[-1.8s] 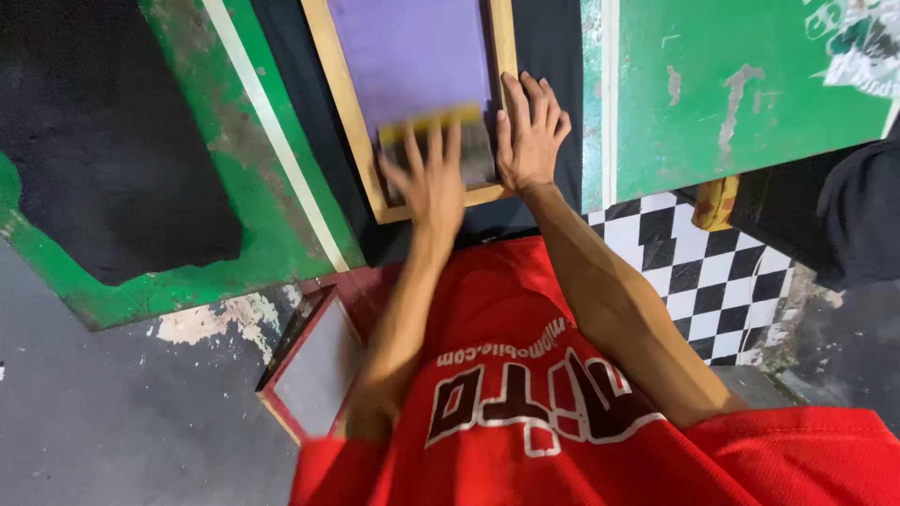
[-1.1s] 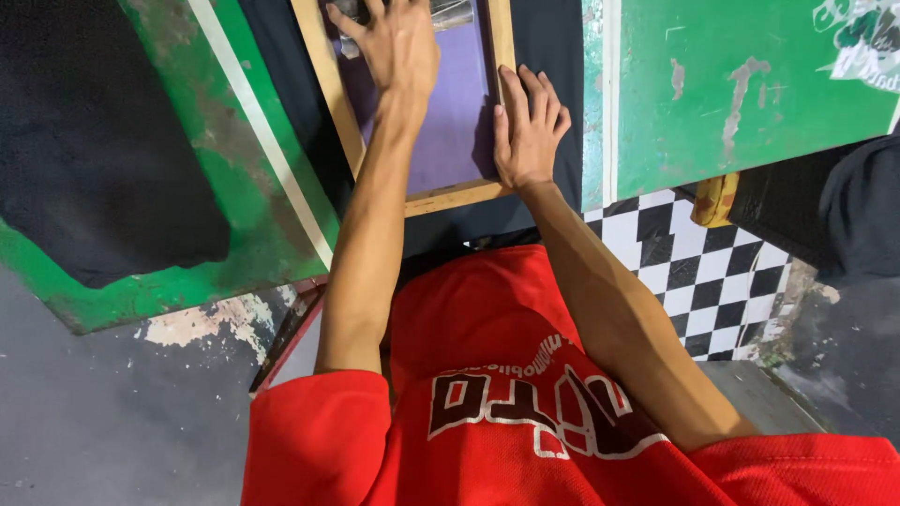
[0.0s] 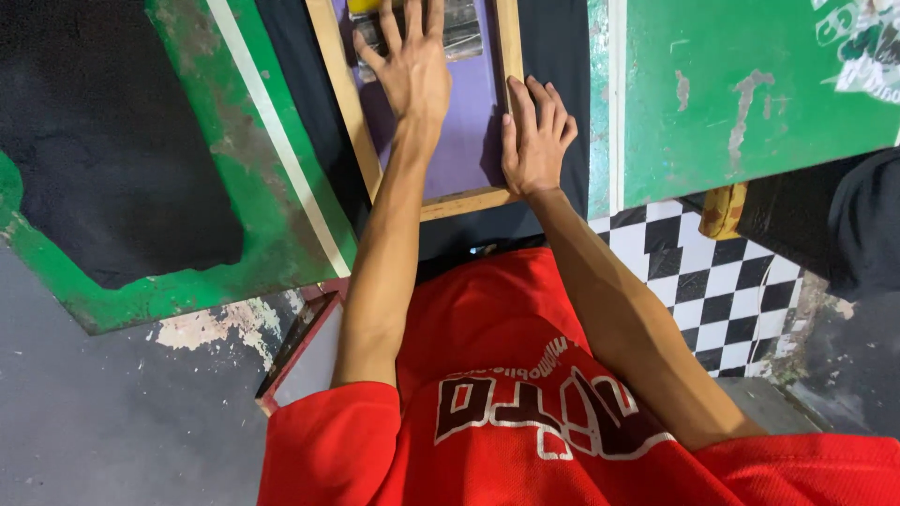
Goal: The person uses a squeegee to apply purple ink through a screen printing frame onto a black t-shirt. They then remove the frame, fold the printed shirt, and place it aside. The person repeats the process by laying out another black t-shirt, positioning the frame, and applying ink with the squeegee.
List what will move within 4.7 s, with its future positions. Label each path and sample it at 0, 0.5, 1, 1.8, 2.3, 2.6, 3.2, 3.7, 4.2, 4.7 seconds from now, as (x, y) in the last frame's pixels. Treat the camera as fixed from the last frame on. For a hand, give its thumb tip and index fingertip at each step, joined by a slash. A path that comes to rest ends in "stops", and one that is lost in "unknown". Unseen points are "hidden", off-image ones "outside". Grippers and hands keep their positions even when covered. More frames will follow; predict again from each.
squeegee with yellow blade: (416, 31) (439, 174) (416, 28) (411, 13) (410, 24) stops
wooden frame with purple screen: (425, 77) (421, 82) (422, 82) (421, 79) (424, 89) (427, 89) (432, 104) (430, 105) (424, 90) (418, 92)
left hand: (421, 56)/outside (449, 194)/(455, 144) (423, 48)/outside (425, 35)/outside (409, 158)/(420, 85) (434, 225)/(428, 201) (425, 241)/(422, 214) (423, 239)/(420, 213) (426, 226)/(424, 205) (356, 137)/(337, 123)
right hand: (509, 116)/(513, 82) (504, 118)/(510, 81) (504, 119)/(511, 81) (507, 119)/(513, 83) (505, 126)/(514, 84) (492, 226)/(510, 186) (509, 225)/(524, 194) (510, 228)/(527, 198) (498, 220)/(509, 194) (484, 140)/(528, 94)

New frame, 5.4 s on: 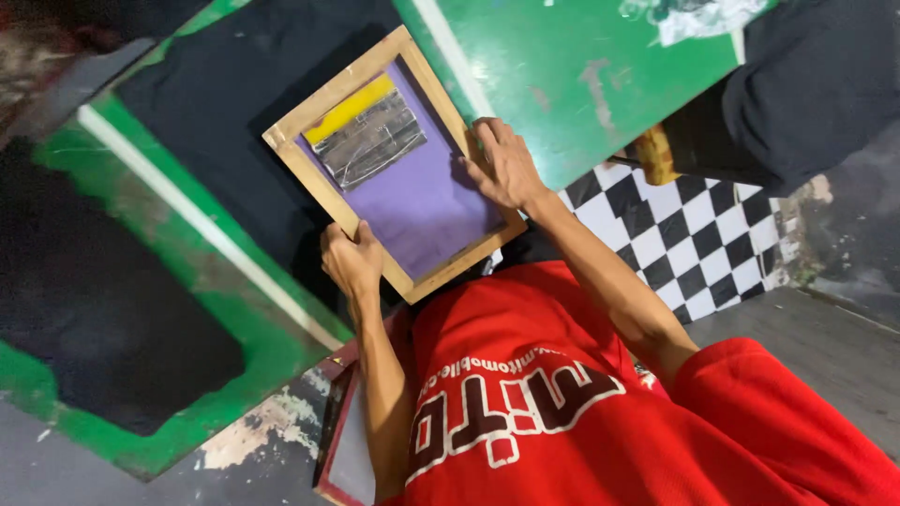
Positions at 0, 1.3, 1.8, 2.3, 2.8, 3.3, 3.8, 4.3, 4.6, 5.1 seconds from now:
wooden frame with purple screen: (395, 169) (565, 50) (592, 44) stops
black t-shirt: (253, 134) (253, 134) (253, 134) (367, 166) (360, 162) (535, 188) (786, 116) (802, 140) (811, 89) (811, 89)
left hand: (362, 226)/(345, 231) (524, 96)/(501, 104) (488, 149)/(449, 162) (313, 245)/(285, 248) (319, 243)/(310, 243) (514, 213)/(497, 190) (846, 80)/(854, 61) outside outside (878, 41)/(879, 34)
right hand: (461, 162)/(470, 139) (636, 35)/(646, 11) (563, 94)/(568, 73) (452, 137)/(479, 114) (464, 176)/(469, 177) (712, 189)/(713, 171) outside outside outside outside

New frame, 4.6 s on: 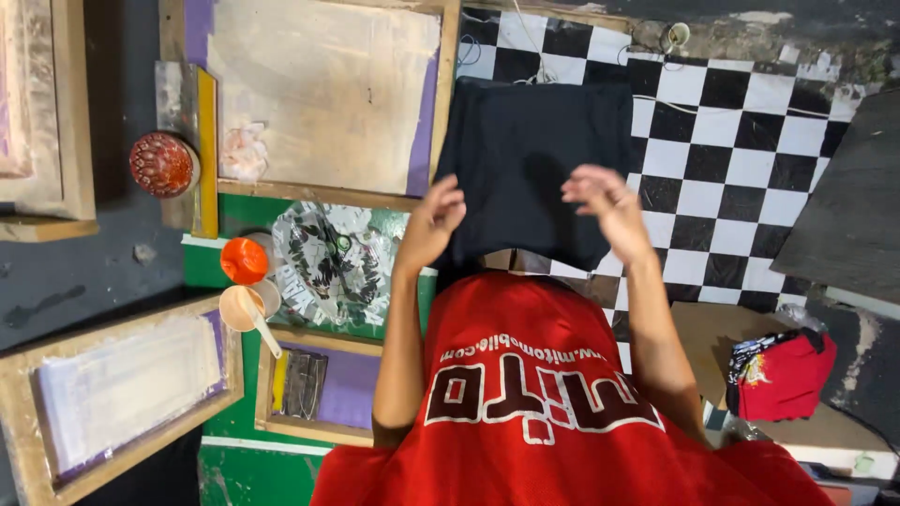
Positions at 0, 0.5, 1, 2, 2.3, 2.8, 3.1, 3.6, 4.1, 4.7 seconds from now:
left hand: (463, 208)/(455, 178) (428, 312)/(425, 306) (469, 461)/(460, 453) outside outside outside outside outside outside outside
right hand: (583, 182)/(576, 171) (463, 283)/(456, 281) (474, 408)/(470, 408) outside outside outside outside outside outside outside

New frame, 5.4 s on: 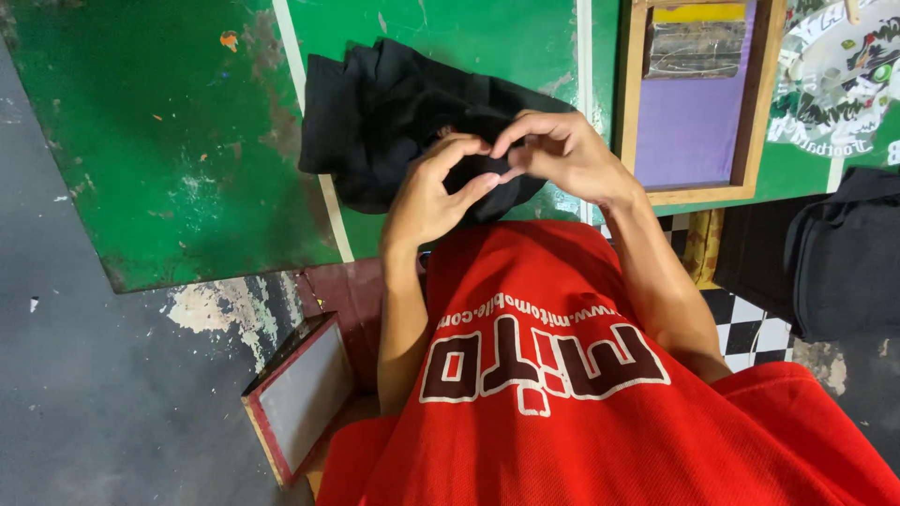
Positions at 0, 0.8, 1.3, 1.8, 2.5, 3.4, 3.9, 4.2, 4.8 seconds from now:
black t-shirt: (415, 126) (457, 141) (440, 141) (474, 108) (486, 112) (484, 96) (506, 75) (492, 110) (473, 104)
left hand: (492, 178)/(490, 151) (371, 116)/(379, 118) (353, 91)/(354, 112) (483, 137)/(452, 160) (474, 149)/(448, 157) (468, 134)/(433, 77) (431, 137)/(407, 175) (429, 126)/(447, 93) (364, 140)/(372, 126)
right hand: (510, 159)/(494, 152) (512, 212)/(538, 223) (486, 217)/(521, 228) (495, 156)/(464, 146) (506, 158)/(490, 146) (493, 167)/(478, 57) (558, 9)/(593, 36) (519, 119)/(480, 189) (490, 147)/(479, 134)

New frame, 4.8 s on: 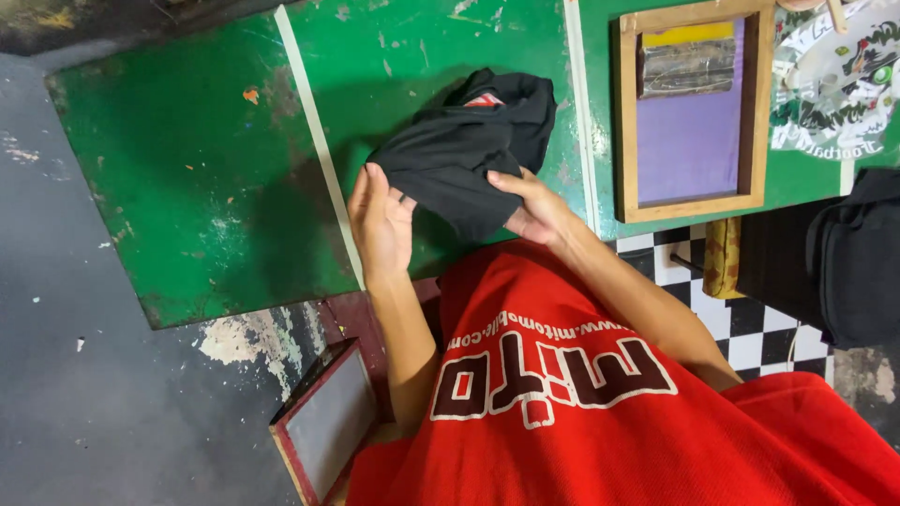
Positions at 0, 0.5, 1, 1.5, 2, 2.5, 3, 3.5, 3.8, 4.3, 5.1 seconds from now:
black t-shirt: (467, 148) (491, 135) (479, 140) (469, 143) (493, 161) (503, 163) (502, 174) (514, 157) (518, 150) (512, 144) (504, 168)
left hand: (373, 180)/(380, 167) (480, 162)/(462, 155) (422, 177)/(385, 142) (389, 181)/(396, 159) (427, 177)/(421, 173) (430, 181)/(431, 169) (390, 211)/(399, 205) (507, 177)/(510, 171) (507, 185)/(507, 161) (484, 139)/(477, 94) (431, 173)/(432, 160)
right hand: (490, 179)/(480, 167) (475, 159)/(482, 143) (539, 113)/(551, 108) (533, 160)/(532, 137) (500, 176)/(500, 158) (483, 148)/(509, 123) (535, 137)/(535, 129) (500, 179)/(511, 172) (498, 160)/(533, 160) (493, 178)/(498, 175) (545, 115)/(549, 111)

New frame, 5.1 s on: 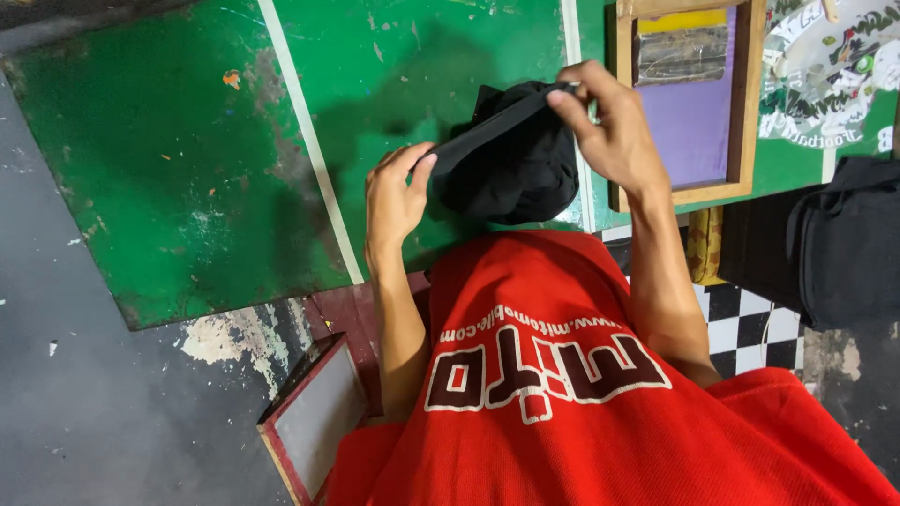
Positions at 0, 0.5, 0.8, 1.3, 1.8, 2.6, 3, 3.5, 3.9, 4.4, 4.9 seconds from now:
black t-shirt: (509, 152) (521, 151) (521, 143) (533, 153) (501, 157) (524, 138) (496, 137) (507, 87) (507, 81) (498, 98) (481, 128)
left hand: (432, 158)/(432, 144) (476, 162)/(477, 147) (500, 175)/(487, 142) (511, 170)/(512, 159) (394, 153)/(395, 132) (486, 171)/(480, 162) (432, 154)/(437, 149) (454, 163)/(456, 158) (463, 159)/(467, 156) (481, 194)/(448, 120) (354, 148)/(422, 107)
right hand: (555, 97)/(558, 93) (595, 131)/(578, 135) (529, 165)/(551, 132) (556, 138)/(598, 88) (534, 140)/(538, 109) (496, 159)/(494, 148) (529, 148)/(524, 131) (523, 201)/(530, 166) (485, 185)/(475, 174) (541, 100)/(535, 101) (557, 230)/(522, 124)

